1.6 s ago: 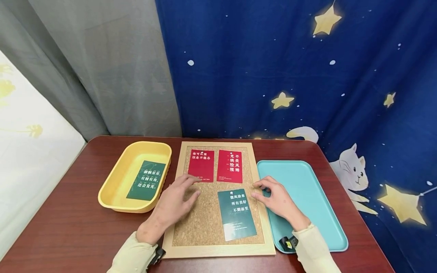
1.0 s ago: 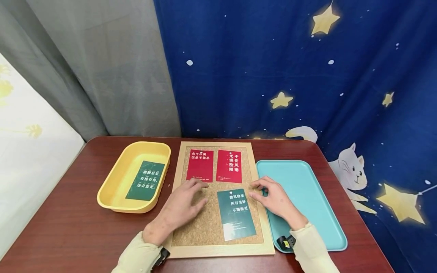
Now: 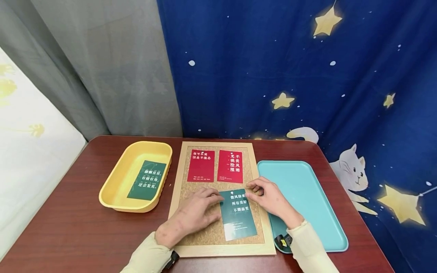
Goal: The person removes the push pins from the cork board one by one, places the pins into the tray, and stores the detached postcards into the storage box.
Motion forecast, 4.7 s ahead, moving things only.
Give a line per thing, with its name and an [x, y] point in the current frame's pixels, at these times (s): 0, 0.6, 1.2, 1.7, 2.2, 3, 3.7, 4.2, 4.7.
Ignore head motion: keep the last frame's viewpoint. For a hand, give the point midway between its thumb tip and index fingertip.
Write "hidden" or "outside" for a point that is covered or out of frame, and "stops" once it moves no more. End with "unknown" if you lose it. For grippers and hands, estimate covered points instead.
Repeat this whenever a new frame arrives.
left hand: [218, 208] [222, 214] [224, 218] stops
right hand: [242, 192] [238, 194] [236, 196] [234, 196] [230, 196] stops

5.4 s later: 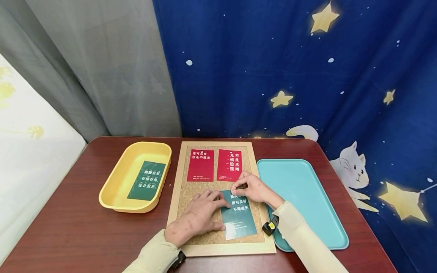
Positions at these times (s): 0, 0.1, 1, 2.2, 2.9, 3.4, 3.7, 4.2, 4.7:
small metal push pin: [232, 192] [232, 192] [236, 190] [252, 190] [264, 186] [267, 188] stops
right hand: [228, 194] [228, 194] [233, 191] [249, 188] [261, 184] [264, 185] [260, 183] [255, 185] [251, 188]

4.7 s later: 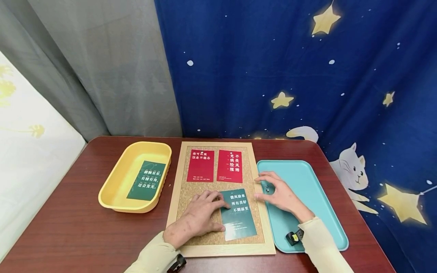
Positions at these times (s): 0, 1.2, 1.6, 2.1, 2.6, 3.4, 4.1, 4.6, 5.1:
green postcard with white text: [238, 215] [238, 215] [238, 215] [238, 215] [238, 214] [237, 206] [234, 201] [230, 198] [222, 194]
left hand: [224, 219] [224, 216] [223, 204] [221, 203] [221, 205] [221, 194] [219, 188] [214, 182] [207, 177]

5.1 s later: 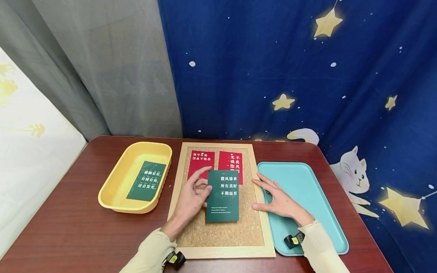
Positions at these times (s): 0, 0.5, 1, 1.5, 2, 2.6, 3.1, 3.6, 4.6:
green postcard with white text: [223, 196] [216, 192] [208, 185] [198, 181] [190, 178] [182, 175] [173, 172] [165, 171] [153, 172]
left hand: [207, 178] [200, 172] [191, 168] [181, 163] [171, 160] [161, 157] [151, 155] [145, 156] [134, 156]

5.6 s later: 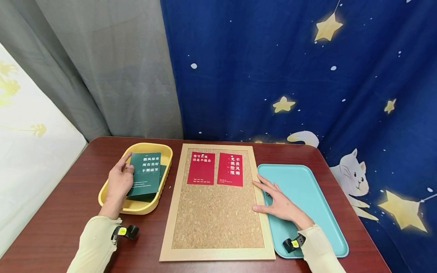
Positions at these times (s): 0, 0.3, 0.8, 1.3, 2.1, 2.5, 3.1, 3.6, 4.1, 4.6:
left hand: [125, 158] [124, 158] [129, 163] [132, 164] [134, 167] [136, 165] [150, 158] [164, 159] [173, 162] [179, 163]

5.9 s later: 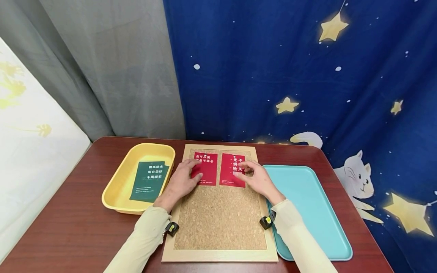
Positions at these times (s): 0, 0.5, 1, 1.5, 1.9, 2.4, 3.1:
right hand: [233, 171] [230, 171] [228, 170] [225, 168] [222, 165] [219, 163] [211, 161]

